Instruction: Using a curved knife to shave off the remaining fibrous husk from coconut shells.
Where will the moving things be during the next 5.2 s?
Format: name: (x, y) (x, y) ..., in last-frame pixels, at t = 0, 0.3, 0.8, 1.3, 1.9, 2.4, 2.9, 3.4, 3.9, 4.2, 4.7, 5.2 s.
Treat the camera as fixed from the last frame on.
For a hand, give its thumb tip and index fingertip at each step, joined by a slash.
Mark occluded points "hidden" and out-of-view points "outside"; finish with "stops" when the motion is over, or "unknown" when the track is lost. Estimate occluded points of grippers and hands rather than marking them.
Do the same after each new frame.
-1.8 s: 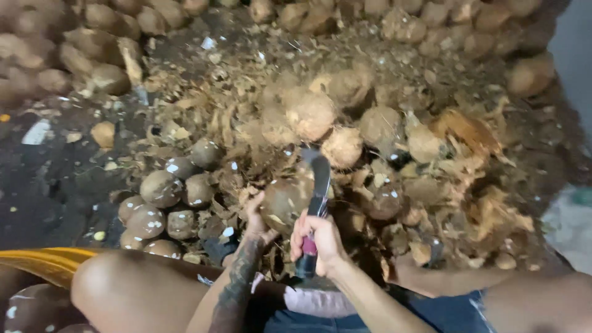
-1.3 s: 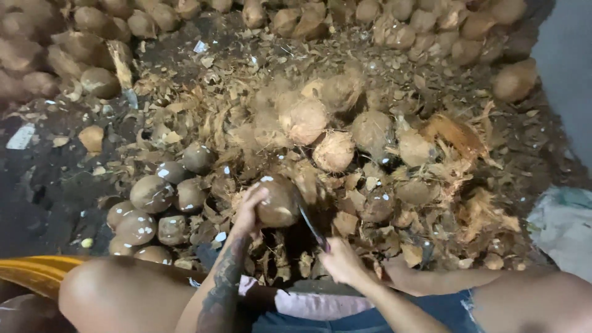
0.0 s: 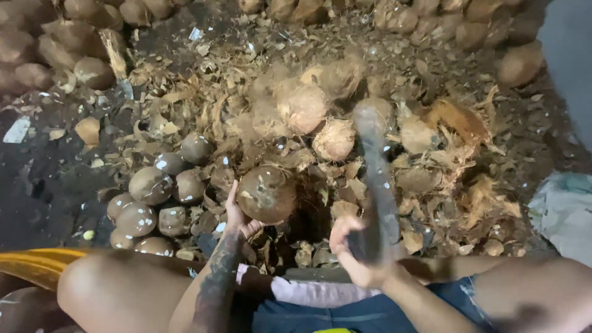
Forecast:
curved knife: (379, 199) (320, 227) (328, 233) (325, 210) (313, 225) (346, 190) (328, 208) (336, 213) (313, 220) (320, 217) (309, 226) (419, 270)
smooth dark brown coconut: (267, 194) (271, 204) (274, 192) (272, 187) (272, 181) (255, 173) (266, 182) (267, 179) (264, 187) (267, 197) (260, 197) (267, 197)
left hand: (236, 181)/(265, 181) (246, 186)/(268, 191) (239, 184)/(271, 174) (250, 188)/(259, 174) (247, 182)/(259, 170) (218, 177)/(251, 164) (227, 176)/(258, 166) (232, 176)/(263, 166) (233, 179)/(264, 173) (225, 182)/(261, 174) (231, 185)/(248, 181) (242, 186)/(257, 184)
right hand: (335, 243)/(340, 250) (336, 260)/(332, 259) (311, 275)/(317, 271) (323, 249)/(327, 258) (300, 271)/(308, 268) (298, 257)/(309, 254) (321, 240)/(325, 241) (327, 237)/(331, 247) (325, 248)/(321, 242) (317, 248)/(319, 249) (320, 258)/(322, 261) (332, 249)/(337, 253)

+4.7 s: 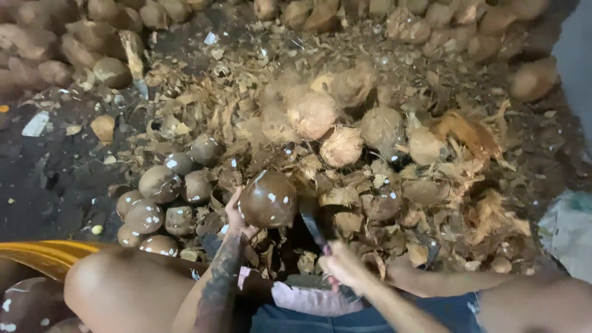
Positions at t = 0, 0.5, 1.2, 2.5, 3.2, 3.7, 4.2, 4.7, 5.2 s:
curved knife: (316, 231) (427, 281) (306, 223) (339, 207) (339, 221) (339, 231) stops
smooth dark brown coconut: (268, 200) (275, 199) (274, 196) (270, 200) (285, 188) (223, 128) (176, 120) (178, 121) (186, 121)
left hand: (241, 186)/(257, 183) (252, 188)/(265, 187) (254, 185)/(264, 181) (241, 189)/(263, 192) (259, 169)/(270, 165) (143, 152)/(135, 137) (107, 168)/(94, 156) (108, 164)/(88, 155) (123, 153)/(103, 141)
right hand: (326, 263)/(328, 267) (339, 255)/(344, 260) (330, 252)/(324, 241) (353, 237)/(356, 226) (301, 191)/(314, 166) (222, 134)/(235, 98) (192, 144)/(174, 121) (198, 137)/(178, 123) (218, 136)/(215, 131)

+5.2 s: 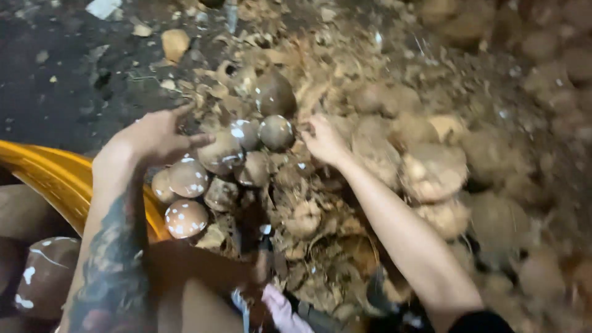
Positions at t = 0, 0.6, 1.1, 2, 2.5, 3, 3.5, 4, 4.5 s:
curved knife: (379, 294) (379, 294) (370, 305) outside (351, 243) (369, 303) (320, 200) (368, 317) outside
left hand: (217, 138)/(194, 103) (318, 174)/(312, 129) (330, 208)/(320, 161) (320, 243)/(339, 215) (261, 239)/(258, 226) (268, 226)/(267, 215) (255, 203)/(242, 202) (290, 210)/(288, 205) (306, 203)/(318, 187)
right hand: (305, 133)/(302, 124) (410, 331)/(404, 300) outside/(399, 324) outside (354, 275)/(355, 269) (371, 329)/outside (316, 218)/(320, 224) outside outside

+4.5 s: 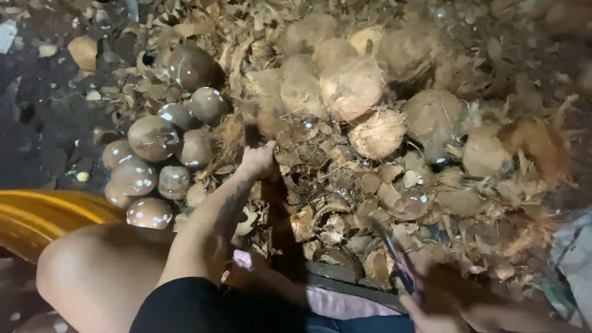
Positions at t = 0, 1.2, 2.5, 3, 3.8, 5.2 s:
curved knife: (398, 262) (425, 258) (362, 234) (331, 215) (319, 216) (346, 201)
tan fibrous coconut: hidden hidden (288, 200) (289, 191) (281, 188) (316, 193)
left hand: (266, 165)/(275, 146) (265, 188)/(278, 165) (285, 180)/(278, 173) (280, 172)/(281, 163) (268, 164)/(285, 167) (304, 168)/(312, 158)
right hand: (399, 294)/(406, 261) (417, 288)/(424, 287) (335, 296)/(347, 303) (330, 268)/(340, 277) (333, 257)/(333, 245) (356, 211)/(358, 203)

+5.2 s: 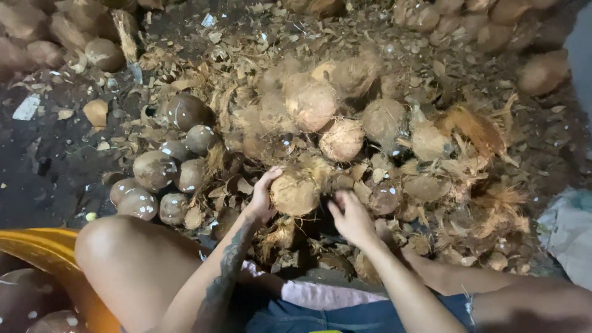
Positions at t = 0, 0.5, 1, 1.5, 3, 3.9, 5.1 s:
curved knife: (328, 203) (331, 221) (335, 240) stops
tan fibrous coconut: (296, 191) (325, 213) (333, 200) (350, 207) (302, 179) (287, 166) (291, 164)
orange-brown clump of husk: (472, 128) (472, 128) (472, 128) (472, 128) (487, 128) (547, 86) hidden
left hand: (281, 168)/(290, 164) (329, 211)/(331, 184) (323, 208)/(339, 168) (350, 225)/(360, 177) (283, 164)/(303, 153) (271, 154)/(285, 144) (271, 150)/(288, 146)
right hand: (336, 207)/(339, 202) (352, 161)/(347, 191) (402, 143)/(385, 186) (422, 131)/(405, 174) (414, 158)/(456, 129) (504, 139)/(520, 126) (521, 162)/(551, 153)

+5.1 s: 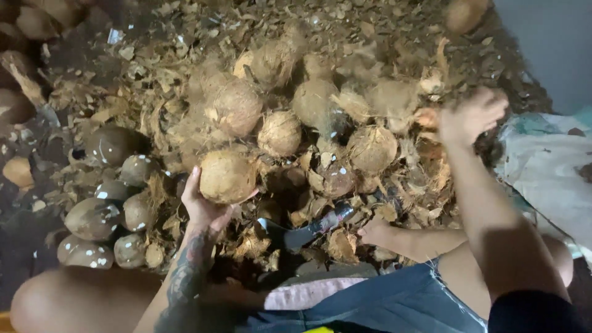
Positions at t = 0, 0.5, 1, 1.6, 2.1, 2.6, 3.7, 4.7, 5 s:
curved knife: (310, 231) (293, 235) (295, 230) (248, 253) (268, 239) (258, 238) (245, 255) (291, 251) (295, 244)
tan fibrous coconut: (228, 176) (200, 190) (198, 195) (223, 196) (228, 200) (223, 200) (225, 201) (219, 202) (229, 213)
left hand: (197, 170)/(222, 157) (162, 185)/(194, 169) (162, 187)/(194, 178) (199, 190)/(225, 183) (207, 191)/(224, 186) (207, 193)/(217, 184) (202, 196)/(221, 179) (186, 196)/(213, 181) (207, 198)/(231, 192)
right hand: (455, 109)/(479, 93) (323, 233)/(306, 224) (307, 238)/(311, 241) (281, 278)/(290, 280) (287, 255)/(290, 260) (287, 262)/(284, 260) (268, 295)/(271, 282) (297, 255)/(298, 252) (284, 264)/(289, 266)

